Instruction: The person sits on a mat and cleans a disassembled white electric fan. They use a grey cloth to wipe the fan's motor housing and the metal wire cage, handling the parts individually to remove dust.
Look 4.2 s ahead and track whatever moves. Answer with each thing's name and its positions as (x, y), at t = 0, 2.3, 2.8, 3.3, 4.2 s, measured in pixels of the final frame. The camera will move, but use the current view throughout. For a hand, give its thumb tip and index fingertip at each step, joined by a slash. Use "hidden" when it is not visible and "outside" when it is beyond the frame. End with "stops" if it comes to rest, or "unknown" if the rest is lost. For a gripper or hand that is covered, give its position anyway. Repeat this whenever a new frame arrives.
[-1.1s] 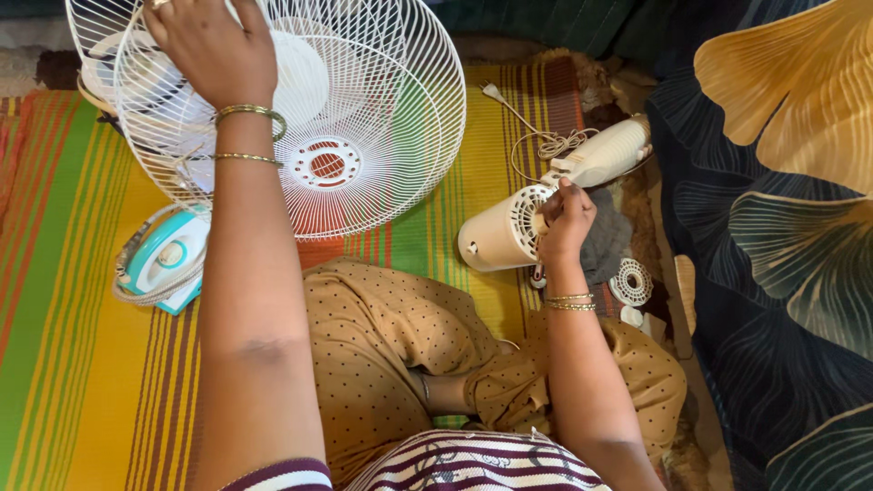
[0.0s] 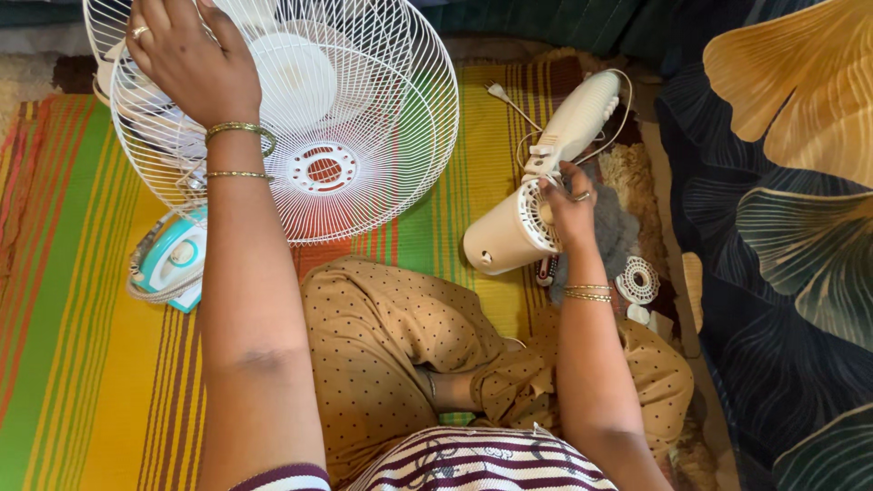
white fan motor housing with stand arm: (525, 218) (532, 194) (532, 190) (504, 149) (502, 149)
right hand: (543, 184)/(564, 165) (589, 193)/(567, 187) (577, 164)/(576, 162) (501, 184)/(522, 138) (492, 188)/(526, 135)

